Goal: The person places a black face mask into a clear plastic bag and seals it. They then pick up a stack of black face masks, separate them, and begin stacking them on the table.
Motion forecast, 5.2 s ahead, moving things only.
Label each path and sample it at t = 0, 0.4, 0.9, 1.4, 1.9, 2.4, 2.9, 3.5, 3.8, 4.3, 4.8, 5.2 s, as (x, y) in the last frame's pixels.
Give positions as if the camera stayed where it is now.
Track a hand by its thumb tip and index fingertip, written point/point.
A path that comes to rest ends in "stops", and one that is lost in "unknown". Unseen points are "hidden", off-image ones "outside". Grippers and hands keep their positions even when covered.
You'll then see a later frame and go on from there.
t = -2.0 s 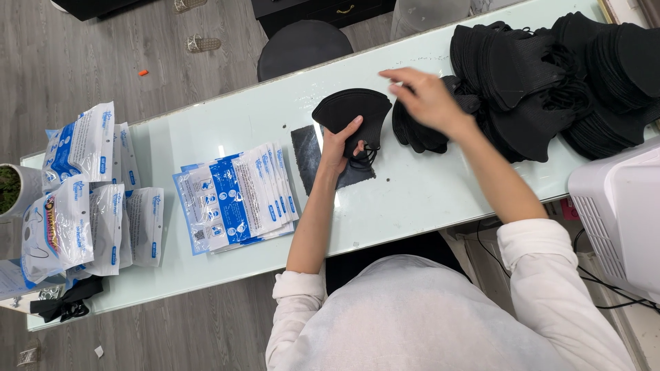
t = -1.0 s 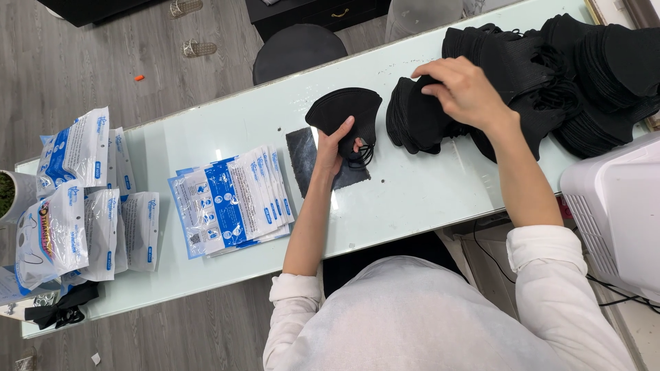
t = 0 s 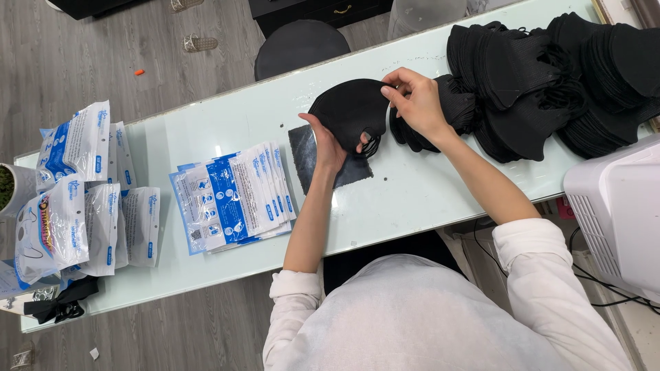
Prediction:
stack of black face masks: (346, 117) (347, 116) (353, 112) (351, 111) (351, 110) (346, 101) (349, 114) (349, 112) (349, 112) (348, 111) (342, 101) (348, 115)
black face mask: hidden (430, 105) (430, 105) (429, 107) (456, 105) (366, 127) (350, 112) hidden hidden hidden hidden hidden
black face mask: hidden hidden hidden hidden hidden hidden (435, 108) (435, 108) (431, 110) (445, 110) (380, 126) (352, 110)
left hand: (309, 111)/(341, 98) (359, 122)/(355, 107) (364, 120)/(361, 121) (364, 118)/(359, 118) (363, 117)/(358, 117) (334, 112)/(348, 104) (353, 117)/(357, 105) (353, 115)/(351, 100) (353, 115)/(347, 99) (353, 111)/(354, 115) (320, 104)/(352, 102) (301, 118)/(350, 102)
right hand: (384, 89)/(383, 84) (380, 96)/(367, 79) (424, 95)/(404, 78) (426, 95)/(402, 83) (461, 75)/(451, 75) (391, 109)/(390, 99) (382, 95)/(368, 83) (417, 97)/(403, 80) (417, 99)/(406, 80) (441, 87)/(434, 87) (399, 101)/(396, 92) (381, 95)/(382, 90)

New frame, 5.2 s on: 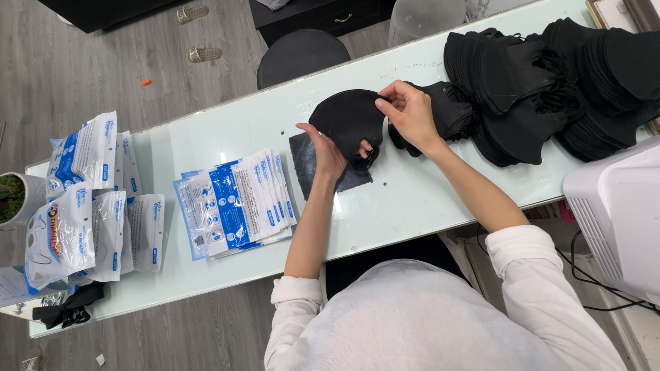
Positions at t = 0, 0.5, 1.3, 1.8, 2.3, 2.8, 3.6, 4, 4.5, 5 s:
black face mask: hidden (434, 109) (425, 116) (437, 114) (377, 124) (350, 119) (351, 120) hidden hidden hidden
black face mask: hidden hidden hidden hidden hidden hidden hidden (424, 115) (440, 110) (373, 120)
left hand: (300, 126)/(349, 109) (354, 123)/(352, 108) (350, 121)/(348, 109) (349, 117)/(352, 122) (339, 117)/(346, 114) (317, 118)/(347, 108) (363, 130)/(357, 115) (361, 128)/(356, 114) (361, 126)/(359, 123) (348, 127)/(345, 115)
right hand: (378, 102)/(380, 97) (370, 109)/(366, 95) (412, 108)/(403, 85) (433, 90)/(433, 85) (404, 101)/(403, 96) (383, 100)/(382, 93) (397, 100)/(386, 84) (409, 105)/(402, 84) (441, 82)/(438, 78) (397, 100)/(397, 93)

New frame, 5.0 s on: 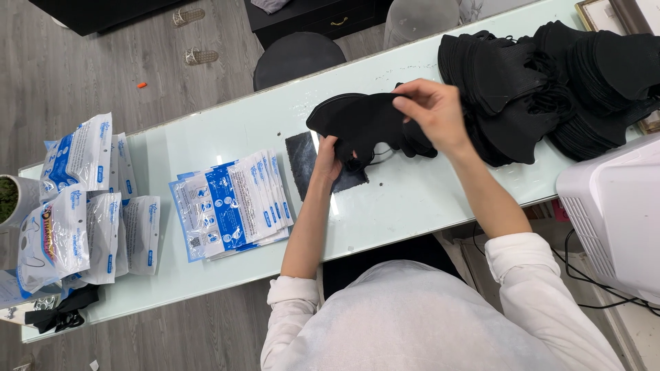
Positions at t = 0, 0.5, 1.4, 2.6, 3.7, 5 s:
stack of black face masks: (336, 116) (344, 122) (347, 121) (334, 114) (349, 121) (348, 120)
black face mask: (369, 121) (344, 120) hidden hidden hidden hidden
black face mask: hidden (433, 108) (420, 115) (374, 119) (349, 119) hidden
left hand: (344, 128)/(341, 115) (345, 123)/(355, 114) (359, 130)/(357, 118) (306, 127)/(360, 128) (363, 134)/(360, 121) (362, 130)/(358, 116)
right hand: (392, 100)/(393, 93) (373, 102)/(365, 93) (410, 110)/(406, 83) (394, 96)/(398, 88) (385, 103)/(378, 87) (405, 98)/(406, 88)

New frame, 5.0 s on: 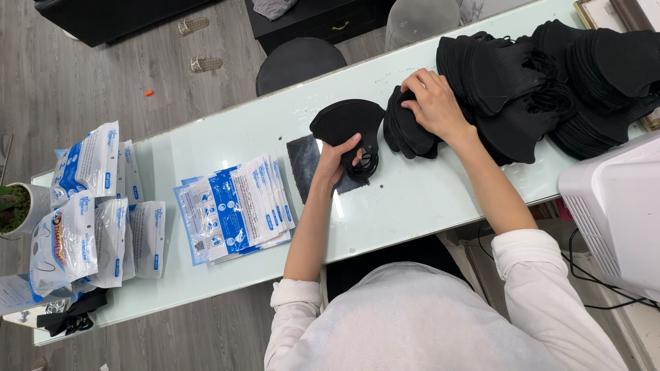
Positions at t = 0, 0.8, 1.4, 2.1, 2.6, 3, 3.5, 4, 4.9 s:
black face mask: (419, 117) (378, 106) (345, 124) hidden hidden hidden hidden hidden hidden
black face mask: hidden hidden (423, 115) (423, 115) (419, 118) (419, 119) (428, 118) (354, 123) (340, 123)
left hand: (361, 134)/(358, 120) (334, 118)/(358, 126) (351, 126)/(346, 112) (358, 132)/(356, 122) (365, 141)/(360, 131) (365, 140)/(359, 134) (364, 139)/(360, 138) (345, 133)/(351, 117) (352, 132)/(354, 121)
right hand: (404, 101)/(404, 91) (409, 86)/(417, 79) (372, 107)/(367, 99) (406, 108)/(394, 84) (405, 113)/(403, 93) (406, 114)/(402, 87) (424, 93)/(423, 88) (387, 111)/(391, 102) (371, 112)/(368, 104)

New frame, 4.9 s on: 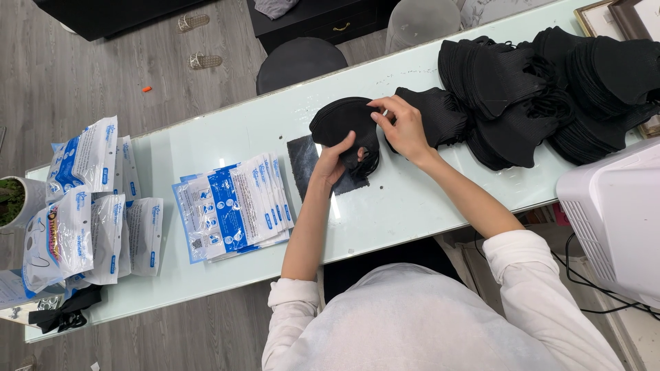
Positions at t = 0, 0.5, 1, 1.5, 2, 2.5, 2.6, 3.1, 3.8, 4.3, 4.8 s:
black face mask: (433, 112) (433, 112) (421, 120) (429, 114) (388, 119) (347, 119) (344, 120) (342, 122) hidden hidden hidden
black face mask: hidden hidden hidden hidden hidden (431, 114) (431, 114) (431, 114) (419, 121) (423, 120) (406, 110)
left hand: (354, 133)/(356, 122) (358, 136)/(355, 126) (360, 137)/(354, 126) (359, 135)/(358, 134) (341, 122)/(354, 123) (309, 126)/(351, 113) (348, 126)/(353, 116) (360, 141)/(357, 124) (359, 142)/(354, 126) (358, 140)/(352, 124) (358, 135)/(355, 135)
right hand: (374, 113)/(371, 105) (407, 93)/(400, 82) (411, 114)/(405, 88) (418, 97)/(418, 84) (401, 92)/(408, 82) (374, 104)/(378, 98) (371, 105)/(376, 98) (364, 111)/(359, 90) (412, 115)/(404, 90) (418, 105)/(415, 93) (423, 82)/(430, 76)

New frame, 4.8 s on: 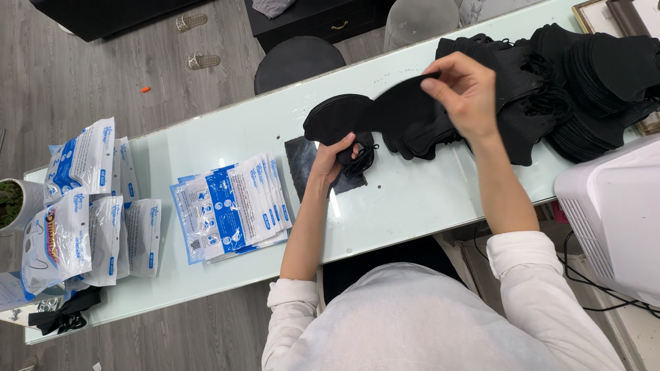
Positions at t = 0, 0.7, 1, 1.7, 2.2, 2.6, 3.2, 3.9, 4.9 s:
black face mask: (402, 108) (340, 119) (339, 120) hidden hidden hidden hidden hidden hidden
black face mask: hidden (417, 114) (417, 114) (417, 114) (414, 116) (417, 116) (356, 123) (338, 120) (339, 120)
left hand: (356, 134)/(352, 134) (350, 129)/(351, 118) (358, 138)/(356, 124) (359, 138)/(353, 144) (359, 138)/(353, 142) (356, 133)/(351, 131) (342, 130)/(342, 116) (334, 129)/(352, 120) (358, 137)/(354, 124)
right hand: (420, 80)/(427, 74) (371, 106)/(372, 97) (363, 114)/(360, 88) (395, 87)/(389, 73) (405, 110)/(402, 85) (412, 99)/(416, 88) (387, 101)/(395, 93) (361, 99)/(358, 86) (403, 108)/(398, 87)

